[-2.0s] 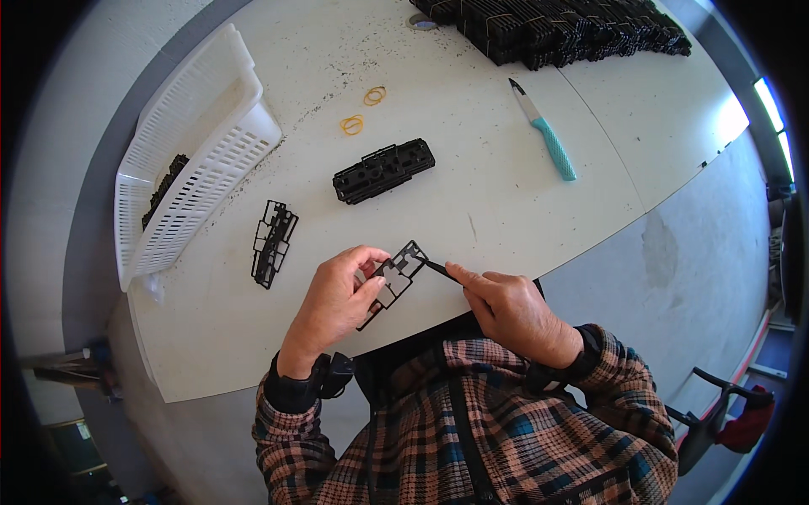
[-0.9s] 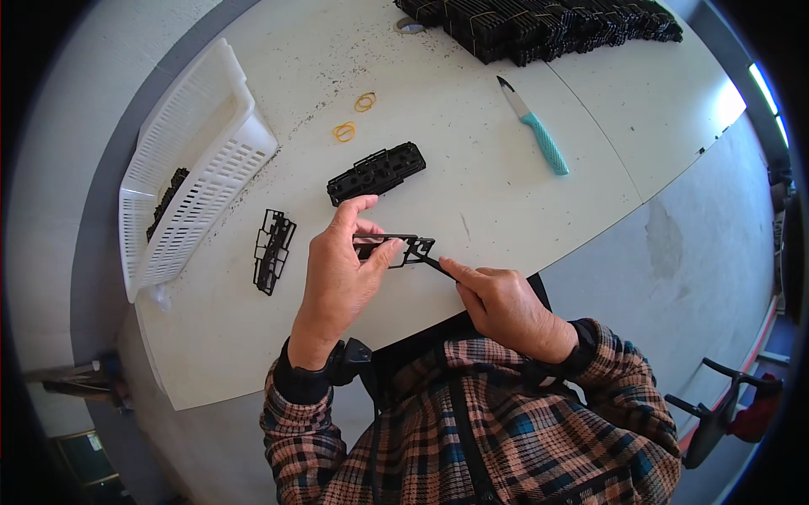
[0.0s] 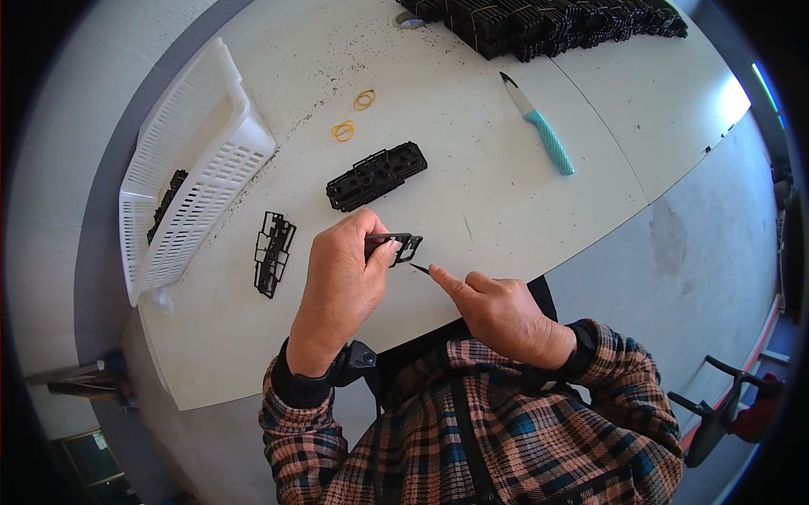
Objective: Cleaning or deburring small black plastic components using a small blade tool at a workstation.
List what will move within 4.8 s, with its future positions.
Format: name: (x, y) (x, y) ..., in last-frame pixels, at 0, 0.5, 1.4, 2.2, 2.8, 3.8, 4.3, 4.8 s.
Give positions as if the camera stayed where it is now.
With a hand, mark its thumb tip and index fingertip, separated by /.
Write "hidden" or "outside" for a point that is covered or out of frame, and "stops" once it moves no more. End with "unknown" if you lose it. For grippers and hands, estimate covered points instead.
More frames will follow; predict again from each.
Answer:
black plastic frame piece: (389, 246) (390, 245) (394, 250) (359, 261) (340, 288) (344, 277) (356, 280) (370, 278)
black craft knife: (430, 273) (430, 277) (433, 271) (449, 273) (556, 230) (516, 234) (467, 285) (434, 289)
left hand: (393, 240)/(380, 244) (396, 241)/(383, 245) (400, 249)/(384, 250) (355, 258)/(345, 267) (318, 302)/(307, 310) (335, 282)/(331, 292) (354, 281)/(347, 290) (371, 281)/(361, 285)
right hand: (469, 297)/(437, 265) (471, 305)/(436, 269) (476, 302)/(441, 266) (484, 296)/(458, 264) (544, 238)/(536, 204) (514, 237)/(493, 209) (481, 287)/(449, 267) (475, 305)/(431, 277)

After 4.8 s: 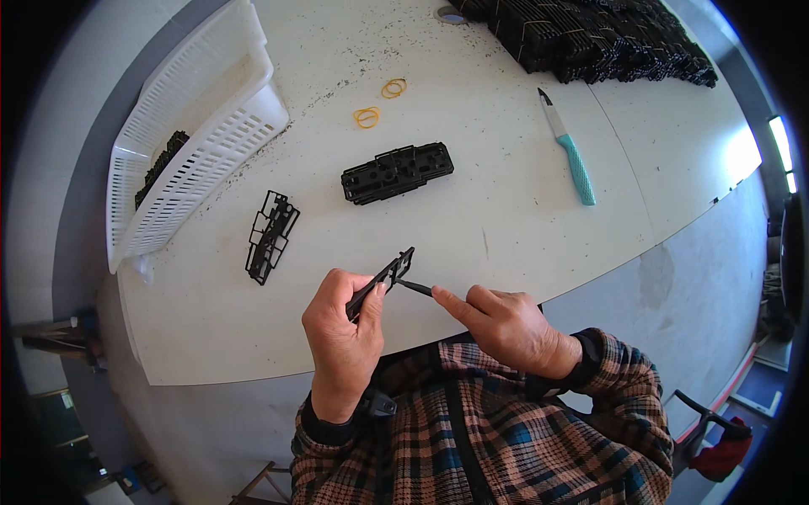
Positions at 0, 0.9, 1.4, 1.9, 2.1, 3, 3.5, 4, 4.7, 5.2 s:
black plastic frame piece: (382, 282) (382, 266) (385, 265) (385, 265) (385, 265) (384, 267) (393, 267) (398, 261) (406, 265) (410, 267)
black craft knife: (431, 293) (493, 232) (503, 220) stops
left hand: (379, 284)/(369, 287) (371, 291)/(376, 277) (385, 316)/(400, 285) (488, 363)/(531, 337) (489, 364)/(535, 335) (381, 299)/(365, 275) (392, 286)/(366, 261) (394, 289)/(370, 257) (354, 320)/(339, 288) (362, 317)/(353, 293)
right hand: (478, 319)/(440, 286) (518, 257)/(498, 228) (541, 190)/(511, 167) (493, 188)/(466, 178) (474, 188)/(449, 179) (489, 207)/(455, 201) (467, 242)/(433, 243) (460, 237)/(434, 223) (487, 228)/(460, 209) (483, 226)/(459, 208)

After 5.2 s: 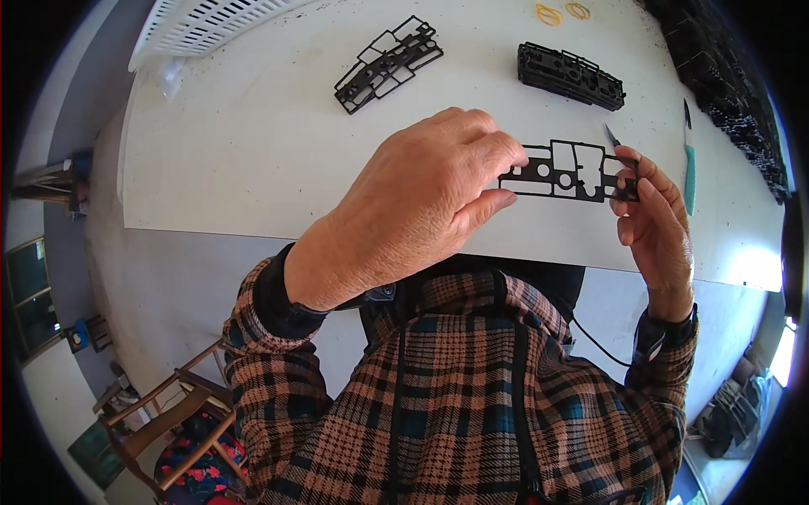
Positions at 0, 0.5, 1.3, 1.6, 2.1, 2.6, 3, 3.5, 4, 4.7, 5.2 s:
black plastic frame piece: (568, 172) (565, 169) (583, 128) (570, 142) (586, 136) (563, 176) (583, 123) (588, 103) (599, 98) (585, 71) (579, 72)
left hand: (500, 200)/(518, 164) (506, 194)/(532, 114) (528, 142)/(538, 92) (512, 150)/(527, 103) (531, 167)/(532, 116) (578, 145)/(562, 143) (577, 91)/(563, 104) (559, 67)/(549, 82) (543, 61)/(533, 72) (537, 64)/(529, 23) (524, 70)/(525, 28)
right hand: (644, 175)/(617, 146) (641, 180)/(615, 149) (639, 157)/(619, 128) (623, 163)/(604, 136) (633, 150)/(613, 130) (608, 153)/(585, 132) (572, 188)/(585, 118) (594, 165)/(620, 112) (616, 154)/(638, 105) (615, 126)/(623, 80) (613, 114)/(620, 71)

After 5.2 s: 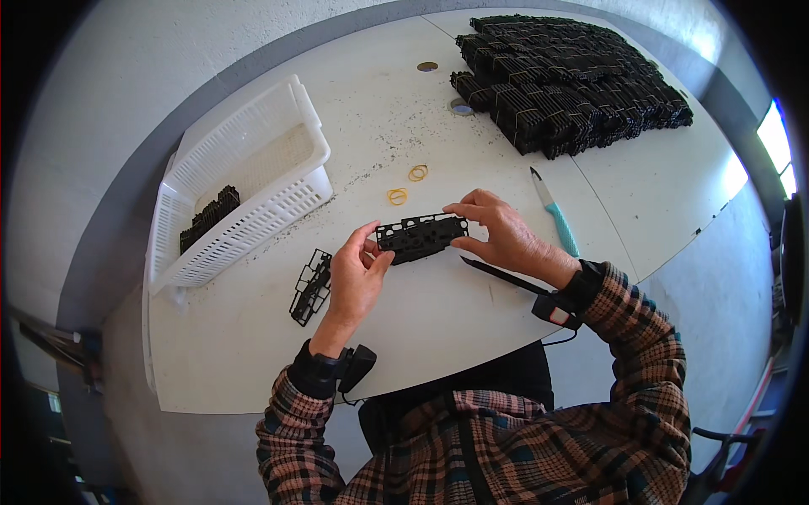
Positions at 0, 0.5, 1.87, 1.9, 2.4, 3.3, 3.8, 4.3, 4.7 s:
left hand: (390, 255)/(379, 223) (389, 257)/(381, 230) (395, 259)/(383, 225) (395, 259)/(384, 225) (396, 258)/(388, 232) (391, 251)/(378, 219) (312, 357)/(311, 335) (355, 433)/(353, 420) (379, 434)/(374, 433)

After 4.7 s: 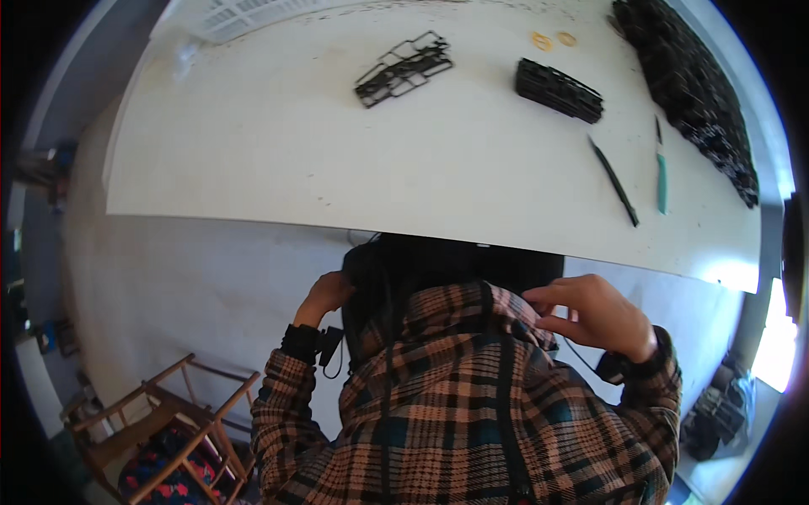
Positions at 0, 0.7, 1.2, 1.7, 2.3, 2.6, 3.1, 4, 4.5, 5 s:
left hand: (355, 292)/(349, 289) (352, 276)/(352, 274) (321, 218)/(323, 225) (328, 219)/(328, 224) (316, 211)/(317, 221) (298, 219)/(300, 230) (365, 258)/(371, 244) (370, 280)/(355, 286) (319, 339)/(315, 335) (338, 291)/(335, 294)
right hand: (543, 326)/(528, 294) (518, 288)/(521, 276) (537, 234)/(533, 251) (547, 242)/(536, 238) (549, 249)/(540, 248) (539, 263)/(534, 261) (532, 279)/(524, 261) (515, 280)/(505, 256) stops

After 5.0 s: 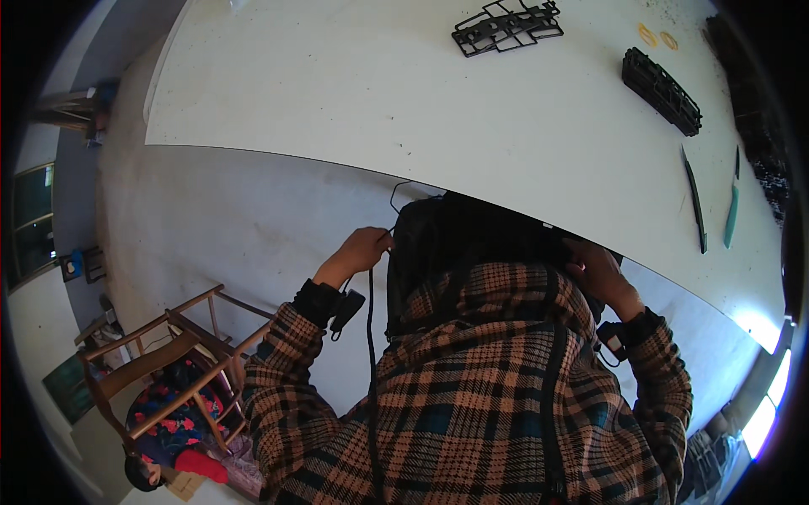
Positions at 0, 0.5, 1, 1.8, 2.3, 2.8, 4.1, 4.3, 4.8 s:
left hand: (390, 243)/(386, 247) (404, 210)/(406, 201) (421, 207)/(433, 198) (380, 450)/(428, 428) outside outside outside (145, 424)/(131, 409) (109, 68)/outside
right hand: (571, 268)/(567, 237) (579, 270)/(573, 240) (582, 288)/(580, 251) (581, 294)/(580, 260) unknown

